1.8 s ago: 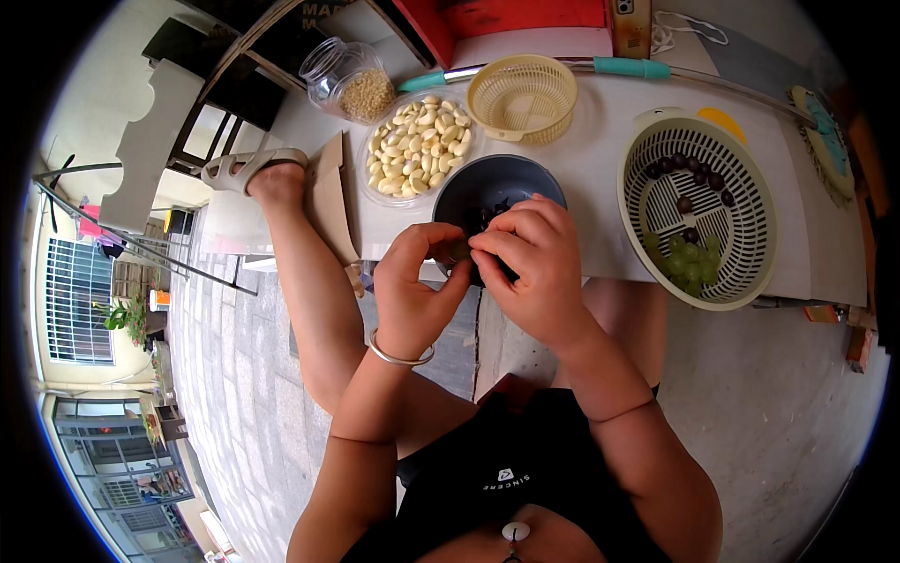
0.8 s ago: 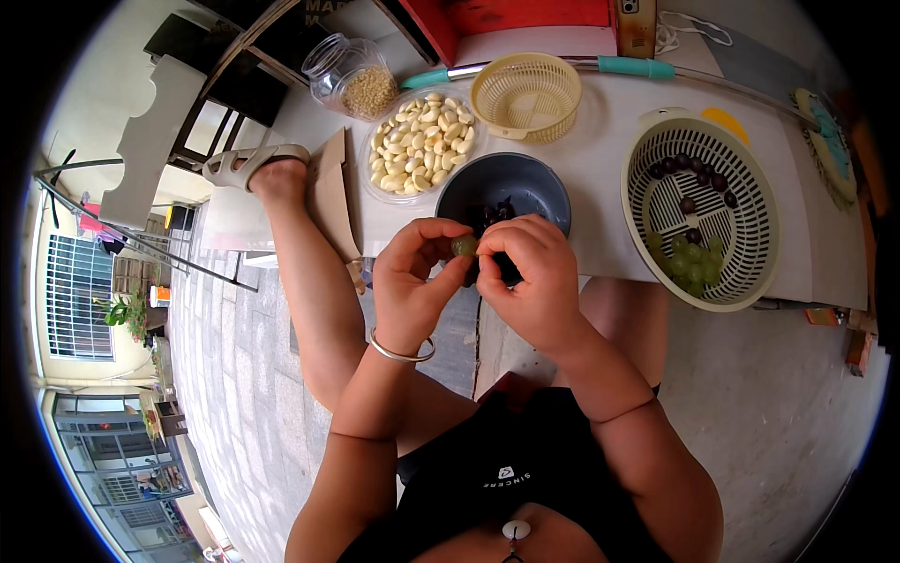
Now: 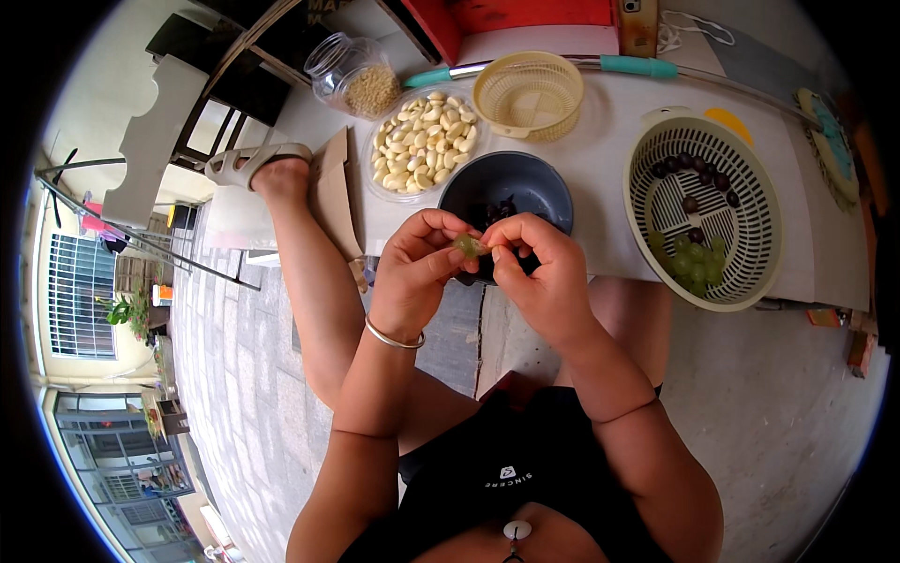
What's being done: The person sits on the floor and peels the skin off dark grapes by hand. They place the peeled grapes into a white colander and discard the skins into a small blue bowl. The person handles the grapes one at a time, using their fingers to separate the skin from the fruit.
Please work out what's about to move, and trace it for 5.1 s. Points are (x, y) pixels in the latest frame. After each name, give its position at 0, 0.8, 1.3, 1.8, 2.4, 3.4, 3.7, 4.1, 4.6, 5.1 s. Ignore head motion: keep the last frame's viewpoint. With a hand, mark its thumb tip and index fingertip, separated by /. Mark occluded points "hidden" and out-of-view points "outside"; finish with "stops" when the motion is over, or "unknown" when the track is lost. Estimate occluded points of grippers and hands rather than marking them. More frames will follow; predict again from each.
peeled green grape: (467, 248) (448, 227) (661, 218) hidden hidden hidden hidden hidden hidden hidden
dark grape: (690, 204) (690, 204) (690, 204) (690, 204) (582, 142) (475, 237) (473, 239) (478, 251) (468, 237) (473, 248)
left hand: (464, 258)/(460, 230) (440, 237)/(446, 207) (649, 221)/(668, 206) (667, 196)/(679, 194) (568, 154)/(573, 119) (474, 246)/(476, 220) (467, 244)/(473, 228) (477, 261)/(483, 239) (468, 257)/(452, 225) (473, 267)/(454, 236)
right hand: (496, 252)/(494, 242) (505, 234)/(501, 209) (481, 228)/(480, 210) (490, 224)/(493, 196) (506, 231)/(504, 209) (492, 233)/(493, 232) (492, 241)/(494, 234) (499, 243)/(502, 240) (496, 241)/(500, 235) (503, 244)/(507, 234)

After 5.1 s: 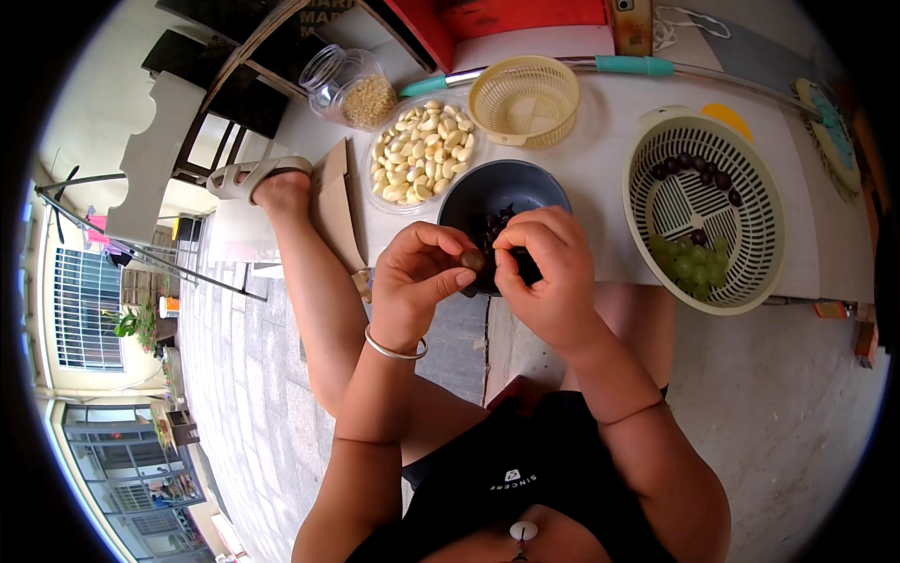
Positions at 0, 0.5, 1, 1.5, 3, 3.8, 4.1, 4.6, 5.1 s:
left hand: (473, 279)/(453, 249) (481, 283)/(458, 255) (463, 275)/(452, 239) (479, 285)/(462, 260) (336, 499)/(349, 500) (470, 237)/(474, 224) (605, 184)/(622, 165) (660, 164)/(660, 162) (656, 167)/(654, 171)
right hand: (503, 254)/(505, 245) (497, 258)/(500, 257) (499, 256)/(505, 246) (501, 265)/(505, 258) (549, 240)/(540, 228) (519, 239)/(519, 230) (501, 243)/(498, 218) (494, 244)/(493, 211) (471, 244)/(482, 213)

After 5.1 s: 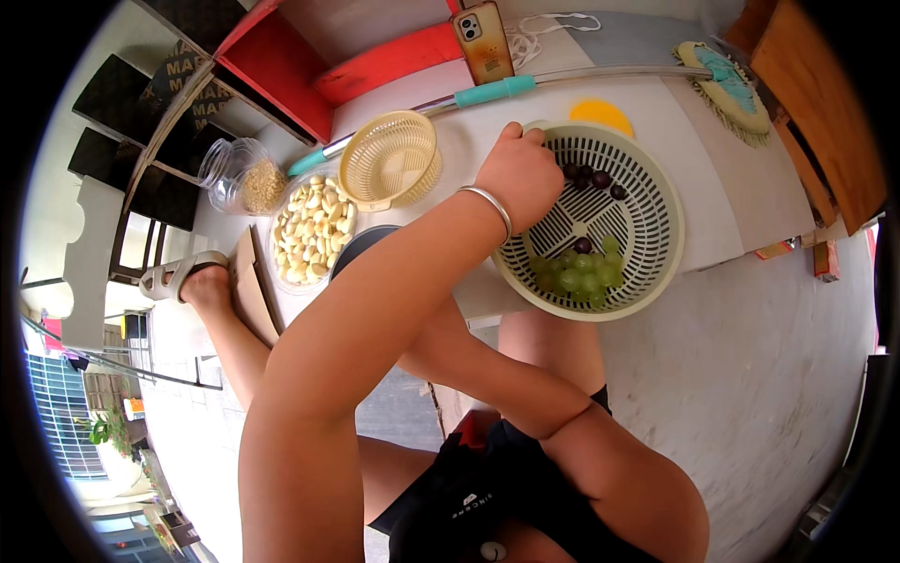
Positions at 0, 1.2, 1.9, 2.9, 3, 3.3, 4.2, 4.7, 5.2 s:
dark grape: hidden (360, 308) (360, 320) (350, 326) (350, 323) (365, 317) (365, 311) (375, 326) (363, 330)
left hand: (531, 189)/(532, 192) (363, 322)/(356, 295) (354, 333)/(352, 307) (344, 339)/(340, 313) (343, 338)/(340, 311) (362, 332)/(352, 307) (371, 330)/(344, 305) (384, 342)/(357, 327) (356, 336)/(351, 314)
right hand: (358, 314)/(361, 284) (379, 304)/(373, 297) (406, 297)/(398, 291) (405, 302)/(402, 298) (404, 303)/(400, 297) (388, 315)/(380, 305) (384, 317)/(384, 310) (391, 320)/(390, 316) (397, 324)/(395, 321)

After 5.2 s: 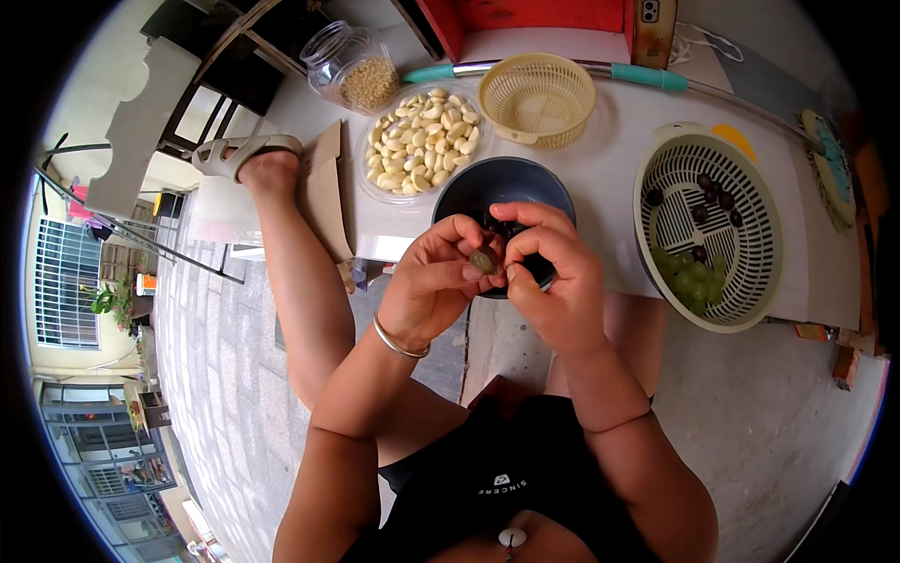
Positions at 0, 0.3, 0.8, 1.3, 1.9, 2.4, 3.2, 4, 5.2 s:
dark grape: (481, 262) (470, 248) (487, 255) (483, 278) (421, 523) hidden hidden hidden hidden
dark grape: (699, 214) (699, 214) (699, 214) (699, 214) (699, 214) (699, 214) (699, 214) (699, 214) (465, 220)
left hand: (471, 267)/(472, 239) (459, 262)/(458, 231) (485, 272)/(466, 241) (465, 276)/(478, 256) (388, 505)/(420, 496) (335, 543)/(351, 539) (470, 282)/(456, 267) (643, 199)/(658, 185) (466, 241)/(460, 199)
right hand: (515, 267)/(518, 263) (525, 247)/(525, 237) (512, 256)/(517, 249) (534, 246)/(537, 240) (535, 242)/(531, 225) (546, 235)/(541, 219) (546, 230)/(541, 209) (505, 226)/(505, 191) (519, 238)/(523, 228)

